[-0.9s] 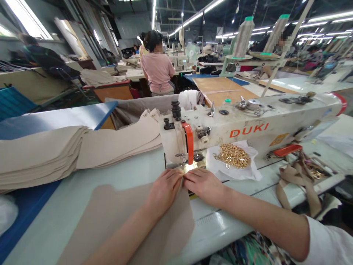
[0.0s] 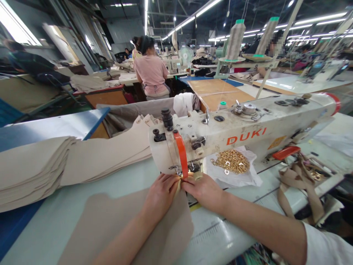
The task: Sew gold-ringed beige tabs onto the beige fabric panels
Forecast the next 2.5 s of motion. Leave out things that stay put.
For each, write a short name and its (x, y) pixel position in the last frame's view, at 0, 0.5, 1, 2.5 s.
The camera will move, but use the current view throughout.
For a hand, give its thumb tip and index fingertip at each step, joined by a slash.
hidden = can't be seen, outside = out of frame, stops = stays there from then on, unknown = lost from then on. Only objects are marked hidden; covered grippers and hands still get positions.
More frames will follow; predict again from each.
beige fabric panel: (127, 225) (124, 233) (125, 226) (112, 253)
beige tab with gold ring: (180, 177) (180, 178) (179, 178) (172, 192)
left hand: (178, 181)/(182, 181) (178, 187)/(182, 181) (175, 190)/(181, 182) (167, 211)/(177, 200)
right hand: (184, 188)/(183, 189) (184, 198)/(184, 196) (183, 198)/(185, 198) (179, 222)/(179, 219)

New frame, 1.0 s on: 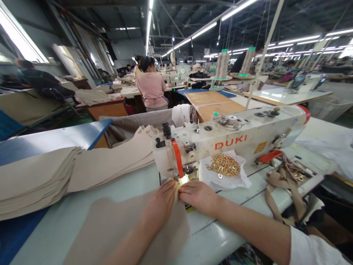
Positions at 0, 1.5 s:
beige fabric panel: (128, 228) (116, 253)
beige tab with gold ring: (178, 183) (171, 196)
left hand: (174, 194)/(179, 187) (166, 214)/(175, 204)
right hand: (181, 201)/(183, 202) (177, 224)/(178, 222)

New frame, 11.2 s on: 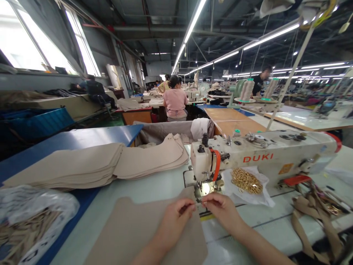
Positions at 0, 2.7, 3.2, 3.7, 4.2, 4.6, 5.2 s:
gold ring: (202, 202) hidden hidden (195, 209) (196, 208) (197, 208) (205, 205)

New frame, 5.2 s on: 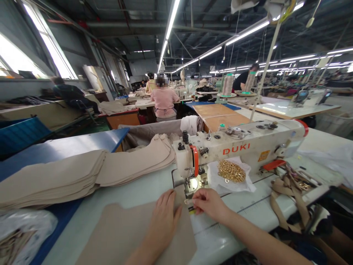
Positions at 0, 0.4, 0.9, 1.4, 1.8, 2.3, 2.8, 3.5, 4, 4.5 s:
beige fabric panel: (138, 233) (136, 245) (137, 245) (138, 243) (140, 242) (138, 239) (138, 239) (136, 240) (135, 247) (145, 230)
small beige tab: (188, 202) (182, 195) (183, 194) (183, 192) (183, 193) (183, 193) (183, 193) (184, 192) (183, 193) (189, 185)
gold ring: (192, 201) (186, 194) (186, 195) (186, 194) hidden hidden hidden hidden hidden hidden
left hand: (177, 206)/(177, 195) (180, 211)/(179, 199) (183, 200)/(186, 205) (184, 199)/(186, 204) (184, 199)/(187, 203) (185, 199)/(187, 204) (185, 200)/(187, 203) (186, 199)/(188, 202) (185, 201)/(188, 202) (189, 190)/(192, 191)
right hand: (192, 202)/(193, 204) (187, 201)/(187, 205) (187, 201)/(187, 203) (188, 196)/(187, 204) (200, 223)/(195, 220) (189, 220)/(189, 221) (189, 223)/(189, 223) (189, 221)/(189, 220) (188, 211)/(188, 210) (192, 200)/(193, 200)

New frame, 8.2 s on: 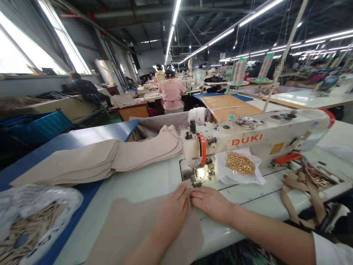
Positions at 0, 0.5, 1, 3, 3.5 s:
beige fabric panel: (143, 228) (143, 176) (143, 142) (141, 151) (141, 151)
beige fabric panel: (72, 160) (72, 160) (72, 160) (138, 224) (142, 228)
right hand: (193, 206)/(192, 205) (203, 213)/(196, 201) (203, 209)/(195, 200) (191, 232)/(179, 226) (195, 228)/(180, 223)

